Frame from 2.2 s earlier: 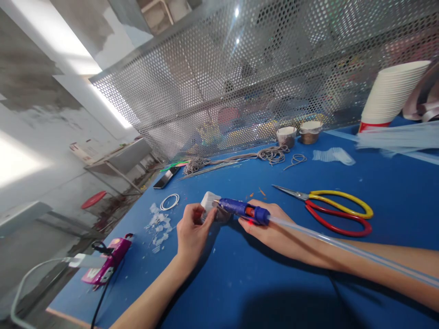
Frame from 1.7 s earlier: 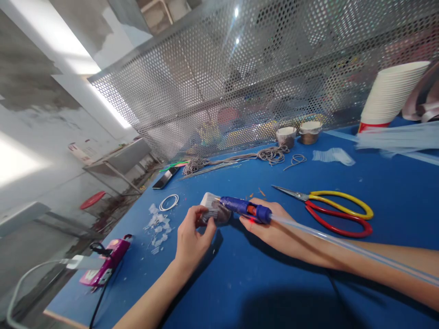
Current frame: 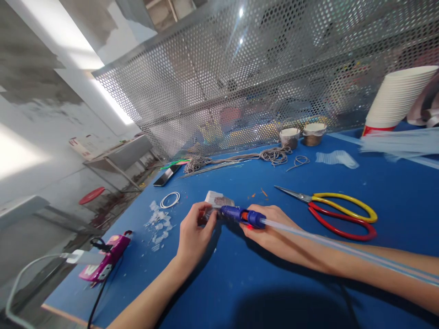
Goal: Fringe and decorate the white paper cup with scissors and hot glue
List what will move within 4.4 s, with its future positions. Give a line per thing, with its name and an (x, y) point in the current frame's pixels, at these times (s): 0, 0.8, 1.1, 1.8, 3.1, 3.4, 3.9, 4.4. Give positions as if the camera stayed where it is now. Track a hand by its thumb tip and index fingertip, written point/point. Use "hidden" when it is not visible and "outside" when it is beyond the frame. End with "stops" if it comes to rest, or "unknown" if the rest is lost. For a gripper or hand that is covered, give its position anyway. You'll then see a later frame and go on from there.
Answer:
blue hot glue gun: (243, 216) (243, 215) (248, 211) (247, 216) (250, 206) (250, 206) (236, 186) (234, 189)
left hand: (213, 213)/(211, 209) (213, 213)/(211, 208) (213, 213)/(212, 210) (213, 213)/(213, 210) (214, 213)/(216, 214) stops
right hand: (242, 226)/(251, 232) (244, 225)/(254, 232) (246, 221)/(253, 227) (247, 224)/(256, 231) (249, 216)/(256, 220) (247, 216)/(254, 221) (224, 208)/(236, 197) (223, 210)/(233, 197)

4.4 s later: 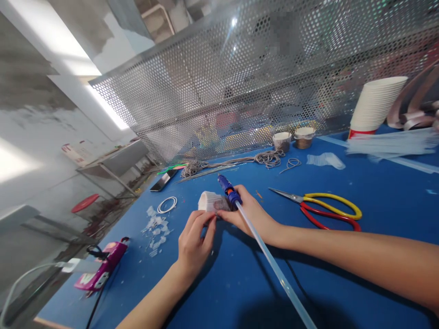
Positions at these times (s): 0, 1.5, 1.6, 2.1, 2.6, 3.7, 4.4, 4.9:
blue hot glue gun: (230, 192) (227, 200) (227, 200) (227, 201) (228, 199) (239, 206) (241, 200) (243, 199)
left hand: (211, 219)/(216, 216) (210, 216)/(198, 214) (211, 217)/(198, 215) (216, 220)/(202, 213) (213, 223)/(205, 214) (202, 220)/(193, 210) (196, 216)/(195, 211) (201, 214)/(204, 210)
right hand: (220, 212)/(229, 200) (220, 221)/(227, 207) (220, 220)/(227, 207) (222, 217)/(228, 207) (220, 219)/(229, 205) (222, 240)/(235, 208) (223, 229)/(232, 209) (228, 216)/(233, 210)

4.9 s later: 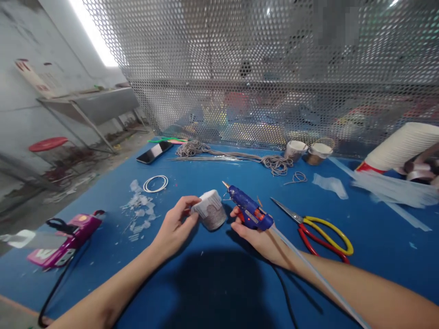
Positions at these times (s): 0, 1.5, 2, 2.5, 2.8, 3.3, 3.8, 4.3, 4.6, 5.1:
blue hot glue gun: (249, 208) (319, 190) (305, 205) (298, 209) (298, 210) (290, 215) (290, 217) (284, 216) stops
twine-wrapped paper cup with white fringe: (211, 210) (259, 186) (259, 187) (260, 188) (261, 188) (263, 190) (262, 192) (264, 191) stops
left hand: (198, 211)/(201, 205) (251, 183)/(254, 180) (252, 177)/(251, 182) (255, 182)/(257, 186) (252, 182)/(255, 184) (254, 186)/(253, 184) (254, 190)/(254, 187) stops
right hand: (231, 225)/(234, 216) (302, 192)/(298, 195) (289, 208)/(287, 209) (286, 214)/(284, 214) (286, 215)/(284, 216) (283, 221)/(290, 226) (284, 223)/(292, 229) (279, 222)/(289, 228) (280, 222)/(288, 228) (280, 222)/(285, 229)

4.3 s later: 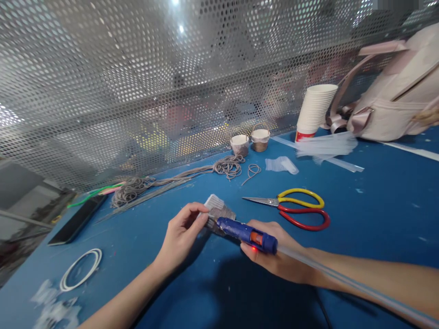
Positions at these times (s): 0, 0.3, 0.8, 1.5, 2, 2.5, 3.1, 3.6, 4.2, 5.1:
blue hot glue gun: (247, 235) (246, 236) (244, 237) (249, 240) (255, 235) (244, 230) (237, 227) (237, 226) (241, 225) (234, 227)
twine-wrapped paper cup with white fringe: (219, 213) (220, 211) (220, 211) (217, 211) (216, 211) (210, 210) (207, 210) (207, 211) stops
left hand: (205, 215)/(207, 214) (205, 215)/(208, 213) (206, 217)/(208, 217) (204, 216)/(205, 218) (207, 216)/(204, 218) (207, 217)/(206, 217) (208, 217)/(199, 214) stops
right hand: (244, 246)/(255, 249) (245, 246)/(255, 249) (246, 245)/(252, 253) (250, 253)/(258, 259) (250, 246)/(259, 252) (239, 242)/(231, 228) (231, 243)/(230, 234) (229, 241)/(229, 233) (231, 240)/(232, 233) (227, 244)/(226, 234)

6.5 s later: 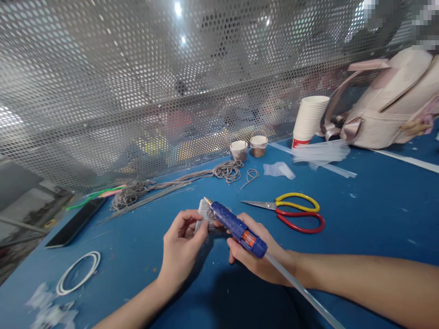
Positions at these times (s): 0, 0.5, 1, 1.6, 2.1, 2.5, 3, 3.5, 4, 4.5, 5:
blue hot glue gun: (237, 228) (240, 227) (236, 228) (247, 221) (237, 233) (237, 232) (237, 231) (237, 232) (236, 234) (238, 232) (239, 216)
twine-wrapped paper cup with white fringe: (211, 215) (210, 214) (209, 215) (207, 207) (207, 205) (209, 207) (208, 206) (204, 202) (206, 203) (204, 202) (207, 206)
left hand: (206, 223)/(199, 221) (205, 221)/(199, 220) (205, 221)/(201, 220) (195, 212)/(194, 201) (191, 209)/(191, 201) (194, 211)/(194, 204) (196, 212)/(194, 206) (195, 213)/(192, 207) (197, 213)/(193, 208) (193, 212)/(190, 207) (202, 213)/(194, 207)
right hand: (228, 245)/(224, 232) (229, 245)/(224, 230) (227, 244)/(226, 235) (236, 235)/(234, 229) (233, 246)/(240, 245) (234, 244)/(241, 245) (233, 242)/(243, 246) (233, 242)/(242, 245) (232, 243)/(240, 246) (235, 243)/(243, 246) (227, 228)/(231, 222)

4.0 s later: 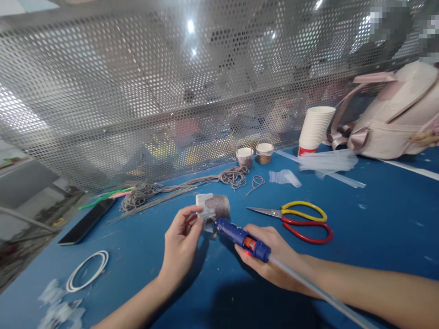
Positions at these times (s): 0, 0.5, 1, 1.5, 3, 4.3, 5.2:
blue hot glue gun: (242, 239) (244, 238) (246, 221) (235, 212) (237, 218) (255, 204) (258, 205)
twine-wrapped paper cup with white fringe: (213, 207) (211, 206) (214, 211) (216, 216) (218, 219) (223, 222) (221, 224)
left hand: (204, 216)/(200, 212) (200, 215)/(197, 210) (209, 217)/(201, 211) (214, 225)/(209, 220) (212, 230)/(212, 225) (207, 225)/(205, 214) (209, 216)/(209, 219)
right hand: (238, 249)/(246, 252) (240, 248)/(249, 252) (234, 233)/(238, 227) (223, 227)/(234, 218) (228, 229)/(236, 222) (241, 216)/(244, 210) (242, 219)/(243, 215)

